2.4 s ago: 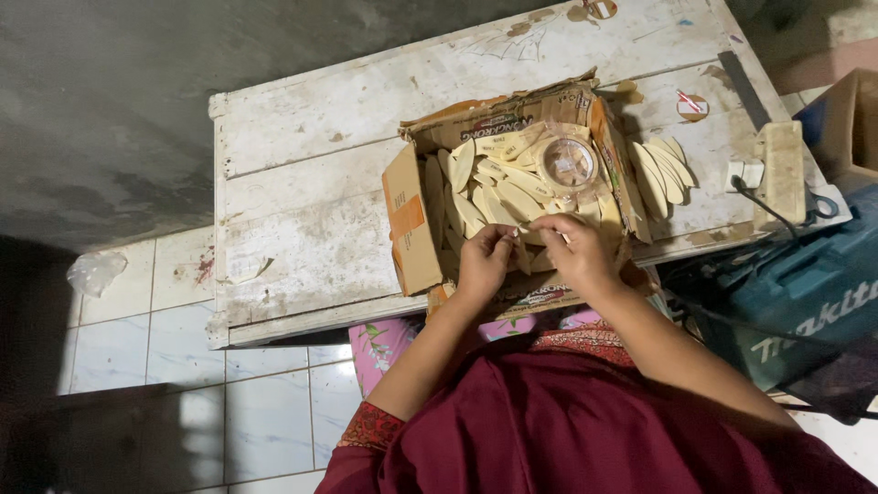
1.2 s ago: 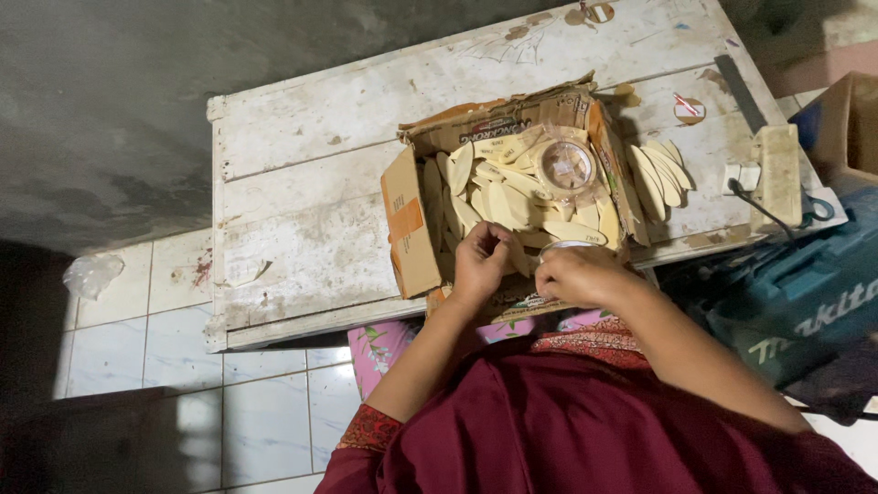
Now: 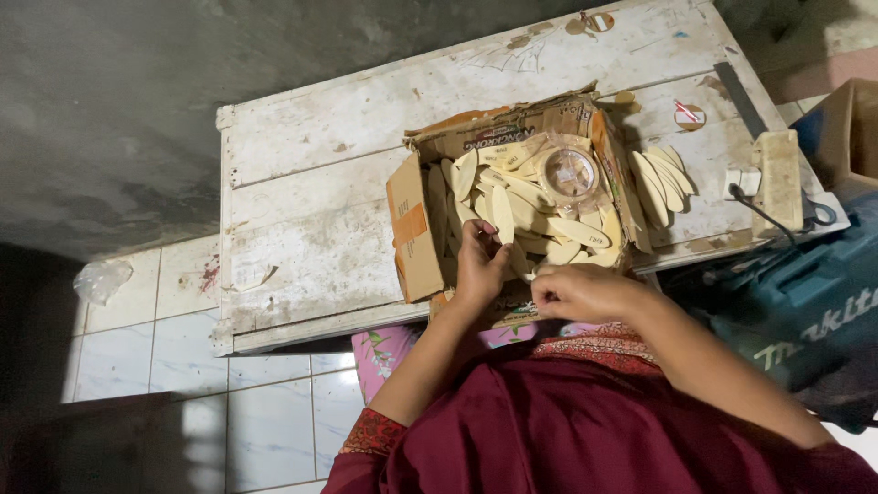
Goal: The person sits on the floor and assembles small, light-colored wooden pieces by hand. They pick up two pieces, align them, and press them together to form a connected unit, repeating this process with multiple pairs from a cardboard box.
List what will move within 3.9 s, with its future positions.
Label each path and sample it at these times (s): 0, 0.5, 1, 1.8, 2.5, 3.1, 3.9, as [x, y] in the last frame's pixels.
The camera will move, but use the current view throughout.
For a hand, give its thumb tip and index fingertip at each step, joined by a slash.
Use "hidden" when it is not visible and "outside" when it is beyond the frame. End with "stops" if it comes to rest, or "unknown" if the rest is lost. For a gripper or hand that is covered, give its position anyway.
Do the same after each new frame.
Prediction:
pale oval wooden piece: [502, 215] [505, 213] [534, 225] [624, 181] [670, 167] stops
white tape roll: [551, 273] [559, 254] hidden hidden [534, 241] stops
left hand: [507, 245]/[489, 231] [509, 244]/[493, 225] [506, 241]/[508, 232] [484, 263]/[490, 259] [514, 235]/[513, 230] [519, 248]/[518, 247] [503, 241]/[511, 239]
right hand: [541, 317]/[551, 311] [530, 298]/[548, 297] [539, 222]/[544, 192] [623, 163]/[618, 153] [526, 255]/[518, 223] [532, 254]/[518, 231] [529, 245]/[527, 245]

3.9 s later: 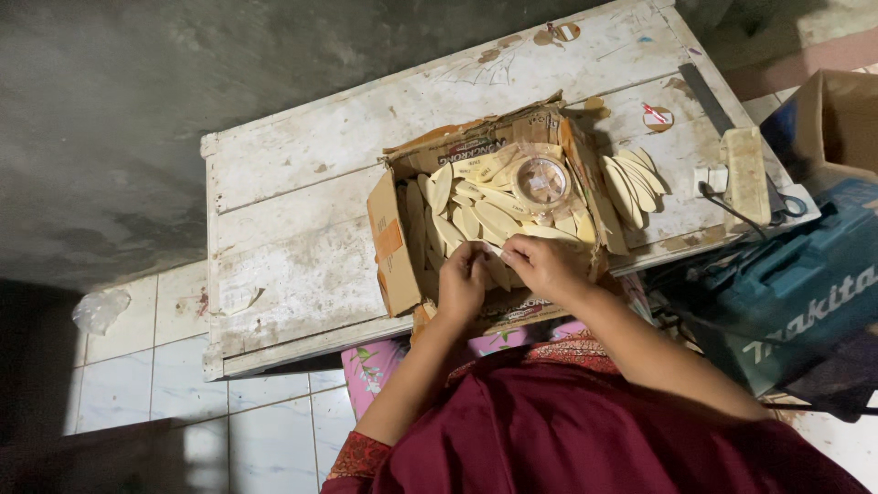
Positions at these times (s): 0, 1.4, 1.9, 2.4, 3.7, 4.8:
white tape roll: [510, 255] [504, 253] [507, 256] [501, 255] [526, 246] [519, 243]
left hand: [480, 255]/[488, 252] [493, 251]/[495, 254] [491, 249]/[494, 251] [476, 248]/[476, 249] [482, 260]/[483, 258] [501, 304]/[502, 302]
right hand: [504, 258]/[503, 258] [501, 258]/[497, 245] [501, 274]/[497, 238] [504, 266]/[491, 250] [494, 263]/[494, 263] [513, 248]/[504, 215]

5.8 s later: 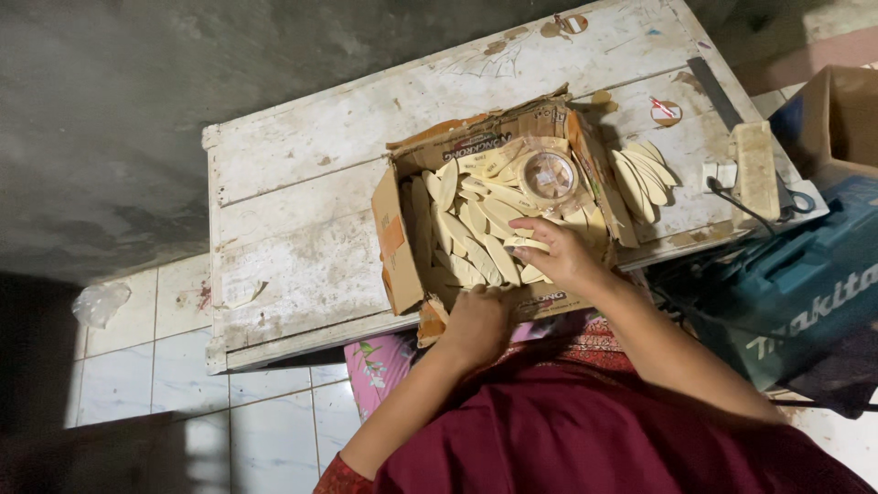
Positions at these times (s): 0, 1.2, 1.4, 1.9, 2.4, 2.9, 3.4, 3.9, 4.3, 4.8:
white tape roll: [527, 244] [522, 255] [521, 259] [521, 249] [539, 217] [540, 218] [530, 233] [545, 233] [532, 231] [530, 233]
pale oval wooden piece: hidden hidden hidden hidden [488, 198] [492, 212] [463, 245] [512, 260] [495, 243] [512, 264]
left hand: [520, 314]/[516, 304] [498, 251]/[496, 249] [496, 248]/[496, 248] [496, 252]/[493, 253] [507, 222]/[507, 210] [500, 225]/[492, 210] [454, 240]/[466, 238] [519, 267]/[517, 261] [491, 241]/[486, 241] [508, 244]/[509, 240]
right hand: [518, 255]/[508, 221] [519, 260]/[500, 238] [522, 256]/[510, 243] [517, 260]/[508, 248] [537, 223]/[536, 212] [540, 225]/[537, 217] [527, 238]/[523, 229] [526, 236]/[539, 209] [527, 238]/[526, 226] [517, 253]/[522, 251]

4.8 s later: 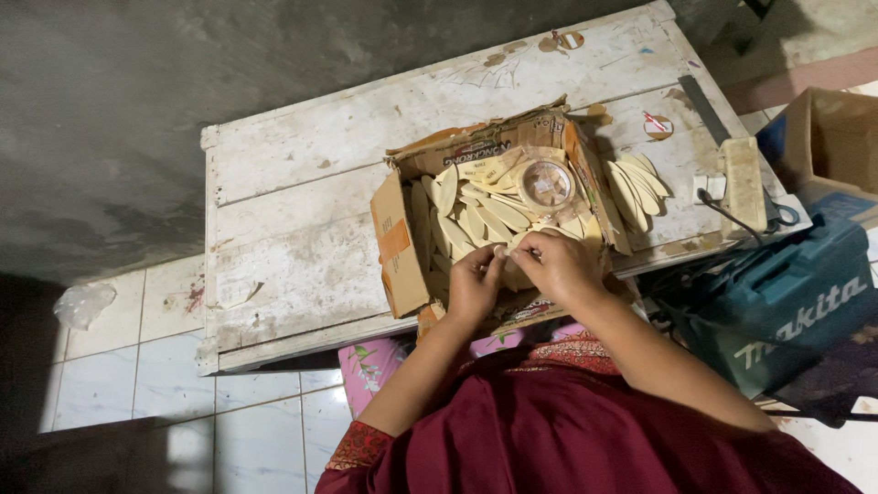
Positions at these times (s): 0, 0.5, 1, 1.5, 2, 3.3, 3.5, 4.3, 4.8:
left hand: [508, 252]/[510, 248] [509, 256]/[509, 249] [508, 258]/[509, 249] [505, 256]/[506, 244] [505, 257]/[505, 245] [493, 264]/[500, 250] [490, 261]/[497, 250] [484, 254]/[490, 249] [483, 252]/[490, 250]

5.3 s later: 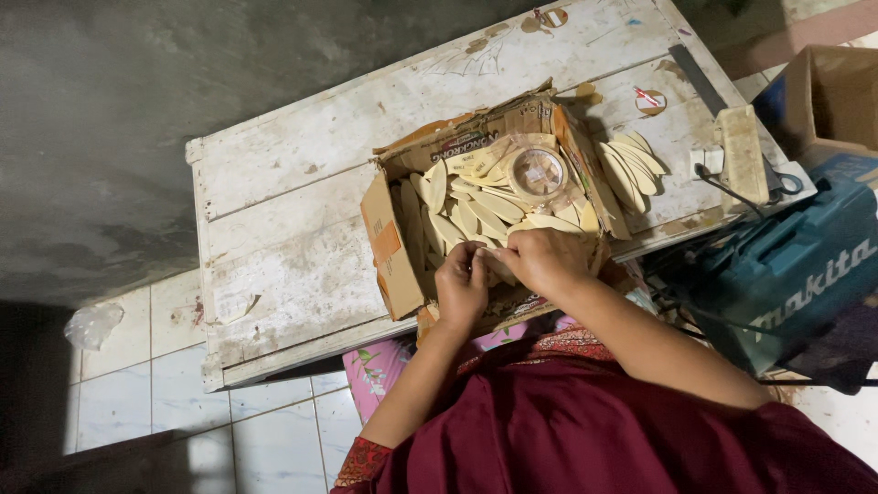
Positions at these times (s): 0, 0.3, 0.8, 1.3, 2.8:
left hand: [476, 251]/[485, 249] [478, 249]/[488, 247] [500, 255]/[488, 245] [490, 252]/[491, 247] [474, 248]/[477, 250]
right hand: [499, 256]/[516, 263] [502, 257]/[506, 261] [506, 252]/[513, 265] [501, 254]/[512, 267] [508, 275]/[496, 262]

